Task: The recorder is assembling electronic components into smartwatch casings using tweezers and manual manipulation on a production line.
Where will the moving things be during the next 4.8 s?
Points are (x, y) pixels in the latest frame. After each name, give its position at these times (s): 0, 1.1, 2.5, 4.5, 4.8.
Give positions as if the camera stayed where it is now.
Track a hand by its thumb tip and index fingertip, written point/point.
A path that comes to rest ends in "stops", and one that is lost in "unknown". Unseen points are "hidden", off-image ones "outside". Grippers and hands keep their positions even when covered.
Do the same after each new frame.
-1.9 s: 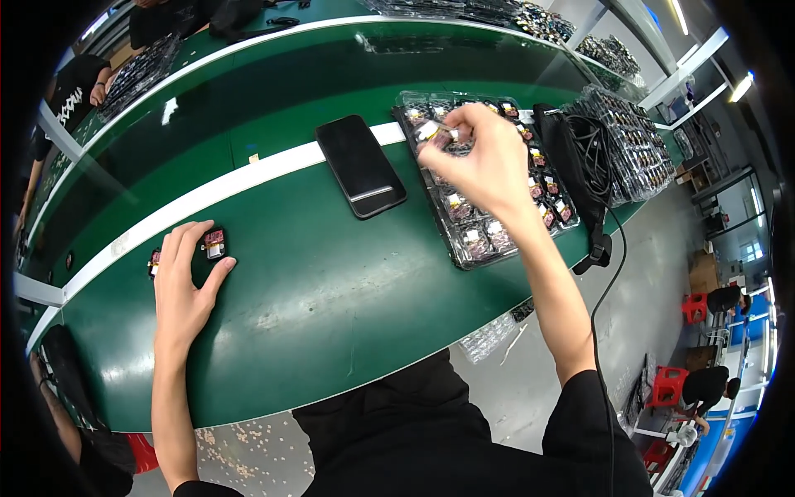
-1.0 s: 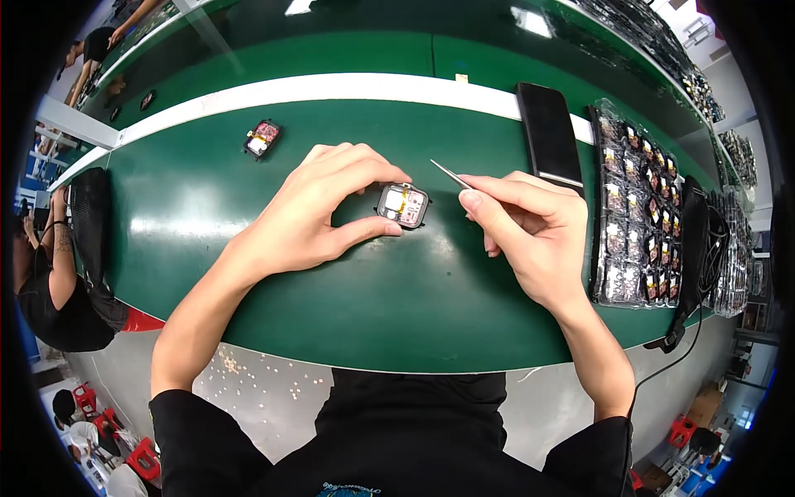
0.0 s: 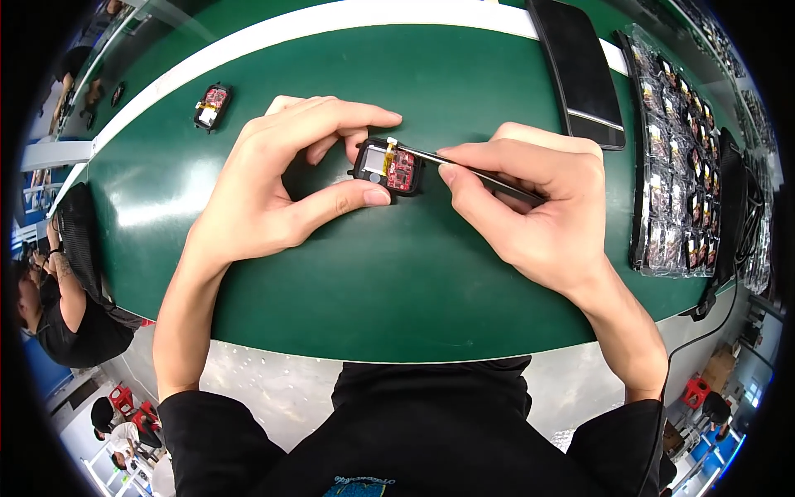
metal tweezers: (470, 173) (461, 184) (443, 187) (420, 129) (451, 166)
open black smartwatch casing: (389, 168) (381, 186) (401, 171) hidden hidden
open black smartwatch casing: (211, 107) (211, 107) (211, 107) (350, 156) (370, 169)
left hand: (370, 208)/(391, 134) (361, 231)/(378, 157) (384, 213)/(410, 136) (359, 187)/(361, 123) (367, 212)/(384, 138)
right hand: (456, 174)/(447, 155) (451, 186)/(442, 171) (417, 214)/(421, 139) (440, 153)/(428, 138) (448, 170)/(438, 155)

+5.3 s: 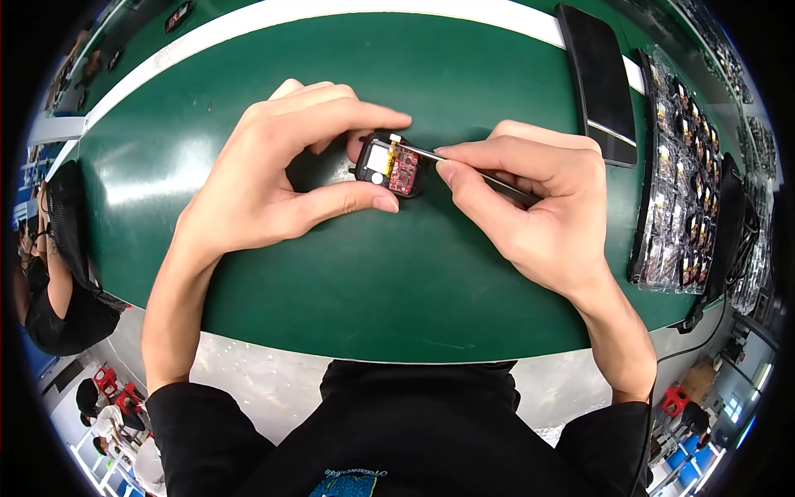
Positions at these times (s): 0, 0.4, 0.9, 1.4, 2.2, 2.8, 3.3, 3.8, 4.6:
metal tweezers: (470, 170) (466, 176) (470, 171) (470, 173) (469, 182) (466, 182) (467, 188) (485, 145) (621, 118)
open black smartwatch casing: (389, 165) (391, 163) (382, 174) (382, 180) (384, 184) (386, 183) (384, 182) (385, 176) (646, 153)
left hand: (378, 214)/(400, 130) (374, 205)/(386, 129) (370, 216)/(389, 136) (369, 219)/(391, 143) (374, 224)/(385, 156) (377, 221)/(382, 153) (373, 223)/(381, 154) (381, 210)/(397, 144) (351, 186)/(357, 109)
right hand: (456, 172)/(448, 156) (459, 178)/(453, 154) (461, 173)/(449, 153) (460, 178)/(447, 158) (454, 186)/(443, 171) (450, 183)/(442, 170) (454, 186)/(446, 174) (465, 159)/(463, 131) (597, 166)/(622, 122)

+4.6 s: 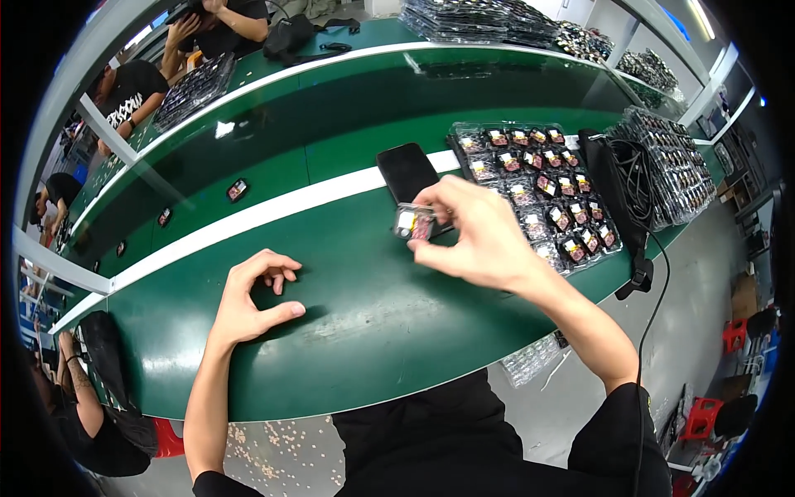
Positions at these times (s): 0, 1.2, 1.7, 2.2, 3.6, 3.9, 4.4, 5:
metal tweezers: (420, 207) (335, 261) (363, 287) (358, 285) (356, 286) (356, 289) (358, 290) (354, 274)
open black smartwatch casing: (237, 190) (308, 289) (300, 291) (303, 291) stops
left hand: (303, 312)/(295, 272) (321, 320)/(320, 271) (320, 322)/(317, 279) (321, 325)/(318, 278) (314, 331)/(314, 281) (314, 330)/(315, 282) unknown
right hand: (419, 243)/(424, 208) (342, 267)/(332, 258) (356, 290)/(352, 285) (353, 288)/(347, 283) (348, 290)/(343, 283) (350, 294)/(344, 287) (353, 291)/(348, 289) (349, 278)/(346, 272)

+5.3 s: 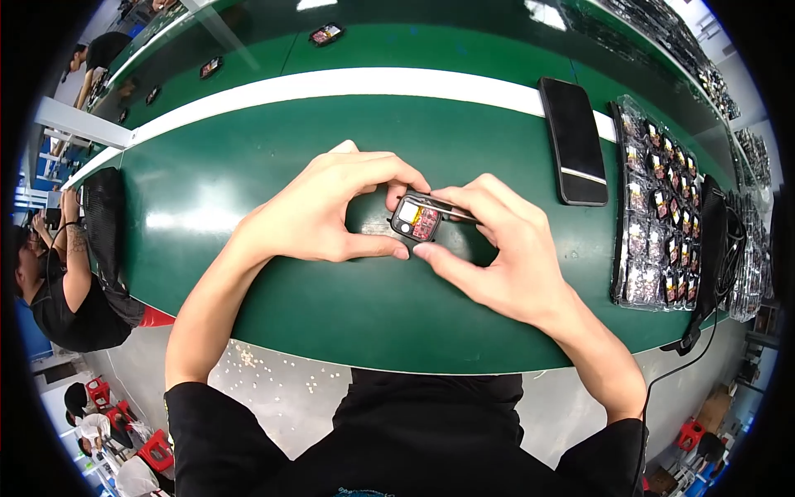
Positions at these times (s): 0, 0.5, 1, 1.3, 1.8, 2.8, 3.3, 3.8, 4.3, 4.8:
metal tweezers: (447, 207) (469, 212) (668, 253) (686, 246) (471, 169) (481, 215) (485, 212) (481, 213) (479, 220) (481, 220)
open black smartwatch casing: (416, 217) (451, 226) hidden hidden hidden hidden hidden hidden hidden hidden
open black smartwatch casing: (325, 35) (325, 35) (350, 28) (418, 88) (433, 204) (430, 209) (429, 205) (426, 210) (422, 216) (423, 217)
left hand: (394, 255)/(422, 194) (386, 196)/(401, 162) (353, 39)/(351, 13) (403, 100)/(426, 61) (405, 231)/(419, 175) (405, 243)/(430, 187) (404, 237)/(422, 184) (395, 237)/(422, 186) (392, 243)/(419, 193) (396, 245)/(419, 197)
right hand: (430, 249)/(443, 201) (452, 255)/(477, 209) (647, 251)/(668, 252) (675, 229)/(679, 227) (476, 182)/(469, 176) (473, 215)/(469, 208) (479, 215)/(474, 196) (471, 216)/(467, 202) (471, 221)/(465, 211) (471, 223)/(466, 213)

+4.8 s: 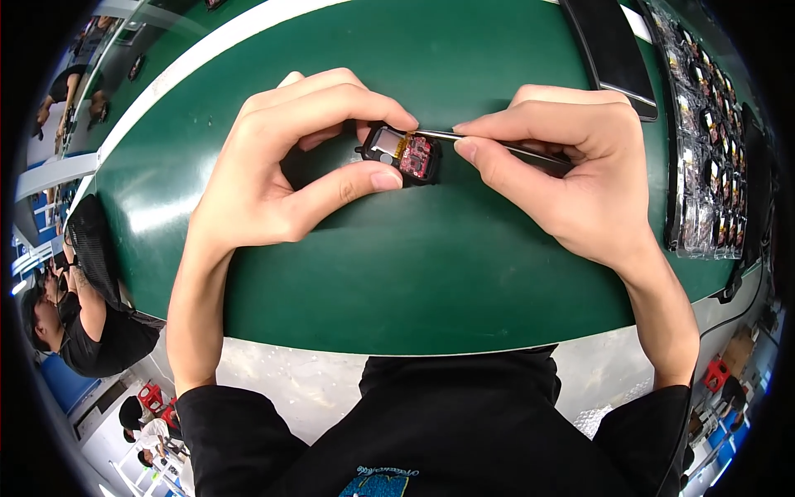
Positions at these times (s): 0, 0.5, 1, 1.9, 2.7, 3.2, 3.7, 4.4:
metal tweezers: (492, 145) (492, 150) (503, 104) (536, 143) (717, 190) (471, 50) (488, 111) (485, 158)
open black smartwatch casing: (400, 153) (400, 154) (413, 148) (529, 166) hidden hidden hidden hidden
open black smartwatch casing: hidden hidden hidden hidden outside (351, 120) (383, 155) (399, 165)
left hand: (377, 196)/(397, 125) (377, 193)/(395, 124) (389, 193)/(417, 110) (357, 103)/(362, 57) outside (379, 169)/(372, 80) (374, 203)/(382, 125) (388, 211)/(393, 131)
right hand: (478, 150)/(467, 137) (479, 154)/(469, 141) (491, 109)/(484, 89) (526, 202)/(560, 145) (693, 190)/(706, 164) (488, 71)/(479, 64) (478, 121)/(462, 92) (473, 161)/(469, 154)

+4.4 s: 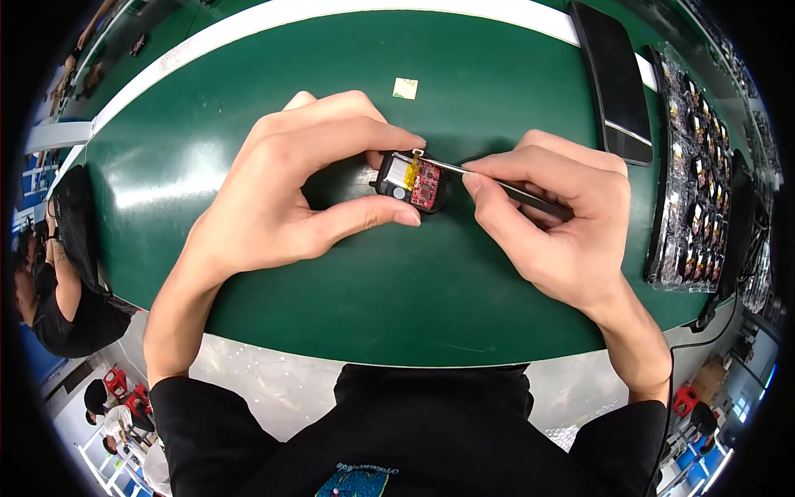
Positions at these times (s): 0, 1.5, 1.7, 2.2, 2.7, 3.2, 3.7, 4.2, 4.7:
metal tweezers: (494, 185) (487, 186) (489, 189) (490, 193) (486, 201) (486, 203) (429, 184) (492, 149) (443, 167)
open black smartwatch casing: (411, 181) (394, 184) (398, 184) (398, 190) (394, 195) (394, 191) (398, 189) (402, 181) (428, 188)
left hand: (394, 224)/(410, 147) (377, 235)/(389, 149) (380, 238)/(390, 149) (380, 238)/(398, 154) (383, 239)/(392, 168) (384, 237)/(393, 162) (387, 234)/(396, 160) (386, 221)/(408, 153) (377, 209)/(421, 129)
right hand: (483, 186)/(481, 180) (476, 186)/(466, 168) (478, 190)/(467, 174) (478, 193)/(467, 177) (473, 196)/(461, 180) (475, 196)/(462, 180) (468, 219)/(467, 200) (488, 160)/(485, 136) (430, 217)/(453, 159)

